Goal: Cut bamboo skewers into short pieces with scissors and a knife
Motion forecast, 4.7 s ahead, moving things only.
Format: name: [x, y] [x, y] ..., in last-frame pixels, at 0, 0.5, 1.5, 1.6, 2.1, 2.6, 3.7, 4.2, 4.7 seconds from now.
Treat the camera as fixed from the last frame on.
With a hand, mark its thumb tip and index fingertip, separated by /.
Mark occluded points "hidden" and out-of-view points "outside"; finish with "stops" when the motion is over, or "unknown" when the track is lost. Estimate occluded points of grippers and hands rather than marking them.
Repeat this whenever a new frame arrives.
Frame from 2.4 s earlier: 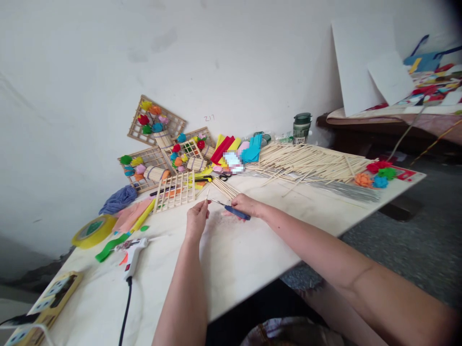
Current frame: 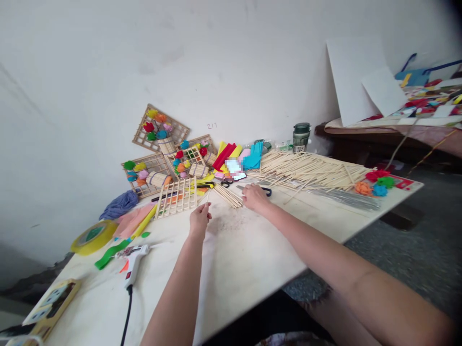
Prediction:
yellow and black utility knife: [204, 185] [204, 185] [199, 181] [201, 180] [204, 201] [209, 215] [214, 216] [221, 216] [223, 209]
short bamboo skewer: [207, 201] [195, 205] hidden hidden [186, 199] [191, 210] [198, 211] [205, 209] [201, 209]
left hand: [209, 203]/[212, 205] [199, 204]/[197, 213] [192, 198]/[189, 203] [191, 196]/[188, 203] [194, 196]/[200, 205] [198, 209]/[202, 220] [206, 210]/[210, 222] [208, 211]/[213, 218] [202, 213]/[204, 216]
right hand: [243, 197]/[243, 195] [217, 197]/[217, 193] [207, 182]/[206, 180] [210, 180]/[209, 179] [213, 208]/[209, 198] [217, 221]/[211, 219] [215, 216]/[218, 217] [220, 219]/[218, 217] [221, 209]/[221, 210]

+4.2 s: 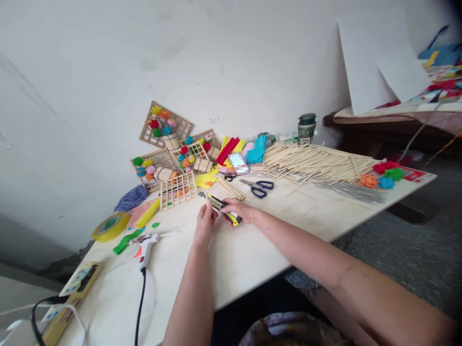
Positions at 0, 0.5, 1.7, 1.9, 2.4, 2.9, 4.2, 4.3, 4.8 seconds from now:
short bamboo skewer: [207, 202] [204, 202] [207, 214] [207, 213] [208, 212] [208, 212] hidden hidden hidden
left hand: [210, 204]/[215, 210] [205, 206]/[207, 208] [205, 215]/[205, 215] [205, 215]/[205, 215] [205, 214]/[205, 215] [205, 214]/[205, 215] [212, 219]/[206, 211] stops
right hand: [221, 211]/[220, 209] [222, 202]/[223, 203] [226, 216]/[223, 215] [226, 216]/[224, 215] [225, 217]/[223, 211] [226, 216]/[221, 210] [225, 220]/[221, 211] [223, 222]/[218, 209] [217, 219]/[212, 207]

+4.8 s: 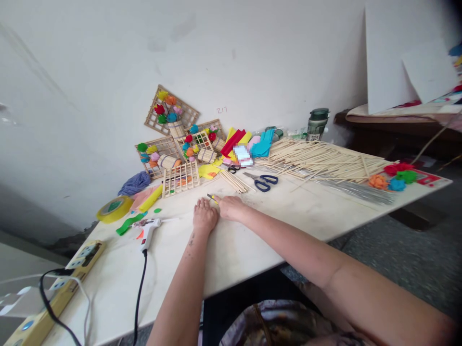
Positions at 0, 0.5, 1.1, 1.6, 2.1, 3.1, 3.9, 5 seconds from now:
right hand: [219, 209]/[214, 197] [221, 210]/[216, 199] [224, 212]/[218, 200] [219, 209]/[222, 204] [219, 208]/[214, 195] [215, 207]/[211, 196] [222, 210]/[215, 198] [221, 211]/[216, 199]

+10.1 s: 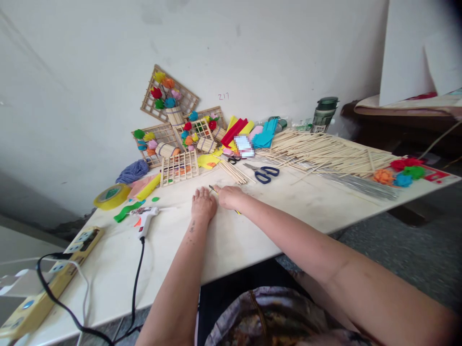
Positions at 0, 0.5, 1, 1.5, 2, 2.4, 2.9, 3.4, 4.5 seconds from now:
yellow and black utility knife: [220, 195] [223, 196] [222, 197] [223, 196] [220, 196] [224, 197] [220, 194] [233, 191] [233, 189]
right hand: [218, 198]/[215, 187] [222, 200]/[217, 188] [221, 200]/[216, 188] [223, 201]/[217, 189] [218, 197]/[215, 187] [223, 200]/[218, 189] [218, 197]/[215, 187] [229, 182]/[230, 173] [227, 180]/[227, 183]

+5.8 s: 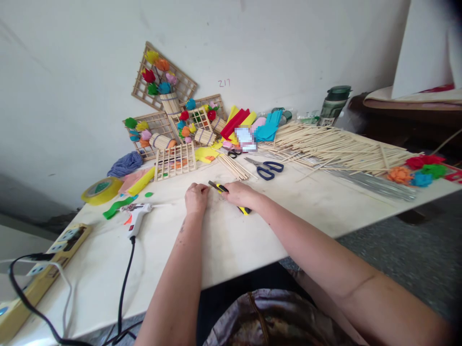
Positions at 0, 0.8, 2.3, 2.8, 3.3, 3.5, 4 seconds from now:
right hand: [223, 193]/[225, 194] [224, 197]/[224, 195] [223, 198]/[224, 196] [222, 200]/[221, 196] [219, 201]/[219, 197] [216, 200]/[217, 197] unknown

